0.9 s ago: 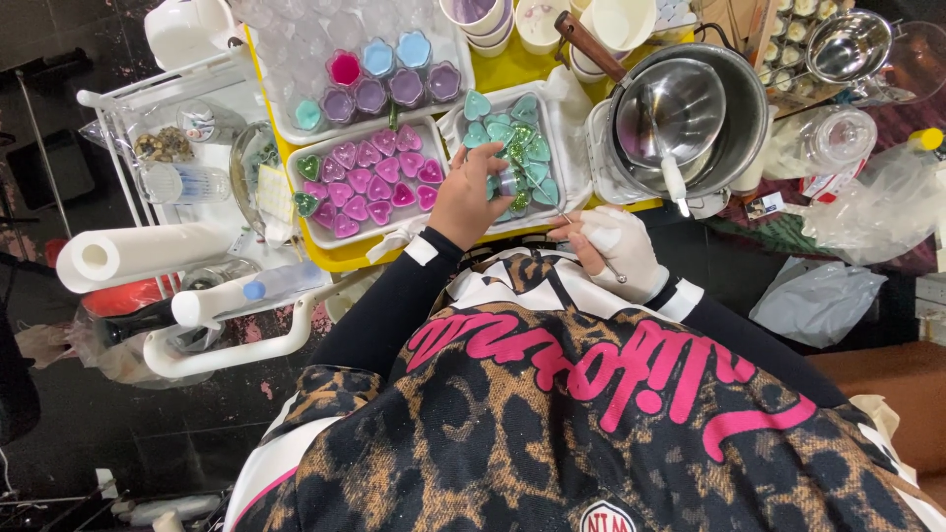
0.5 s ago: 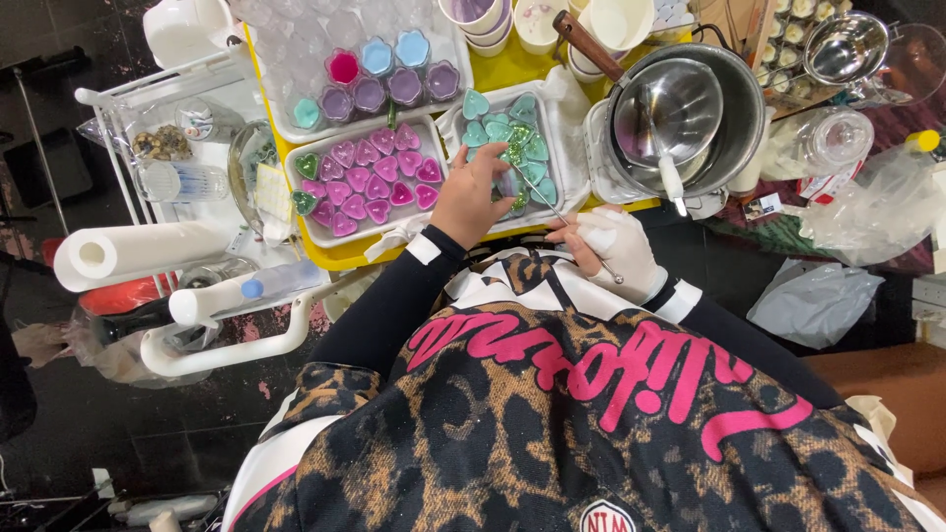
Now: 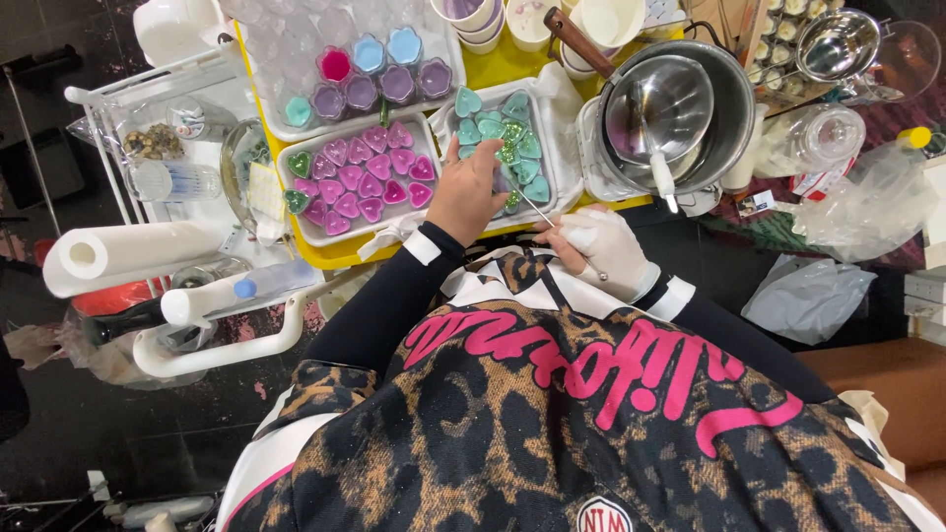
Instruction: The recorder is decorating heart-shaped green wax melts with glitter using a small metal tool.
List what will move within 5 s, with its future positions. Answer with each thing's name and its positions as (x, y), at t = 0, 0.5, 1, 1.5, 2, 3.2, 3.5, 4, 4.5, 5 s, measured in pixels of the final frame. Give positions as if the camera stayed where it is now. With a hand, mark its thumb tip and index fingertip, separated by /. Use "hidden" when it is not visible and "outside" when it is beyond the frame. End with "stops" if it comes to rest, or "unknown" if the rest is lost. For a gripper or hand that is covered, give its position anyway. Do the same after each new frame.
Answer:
thin metal tool with ball end: (554, 226) (566, 234) (581, 228) (583, 213) (581, 221) (569, 223) (571, 224) (552, 227) (546, 225) (556, 226)
left hand: (506, 194)/(500, 144) (508, 193)/(504, 147) (506, 192)/(498, 147) (490, 201)/(472, 154) (471, 164)/(495, 152) (477, 144)/(509, 175) (480, 144)/(509, 177) (481, 146)/(508, 176) (477, 153)/(510, 173) (472, 153)/(509, 173)
right hand: (551, 241)/(542, 240) (559, 239)/(550, 237) (574, 224)/(561, 229) (589, 222)/(569, 226) (586, 232)/(567, 235) (569, 233)/(553, 239) (572, 230)/(555, 237) (548, 241)/(539, 243) (542, 239)/(533, 242) (544, 234)/(533, 236)

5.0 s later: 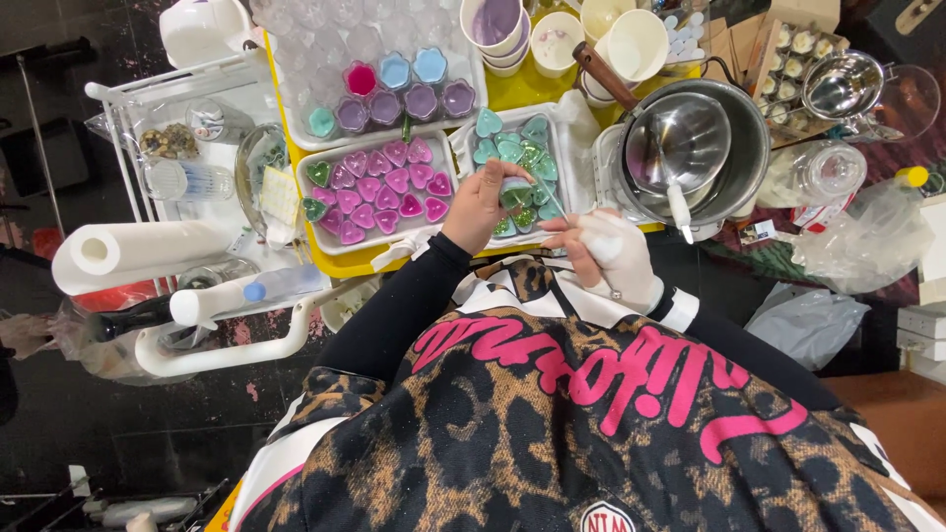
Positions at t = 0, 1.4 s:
thin metal tool with ball end: (575, 233) (564, 189)
green glittered heart wax melt in clear cup: (516, 194) (496, 162)
left hand: (491, 159)/(526, 181) (471, 144)/(500, 141)
right hand: (564, 241)/(552, 243) (566, 207)/(547, 207)

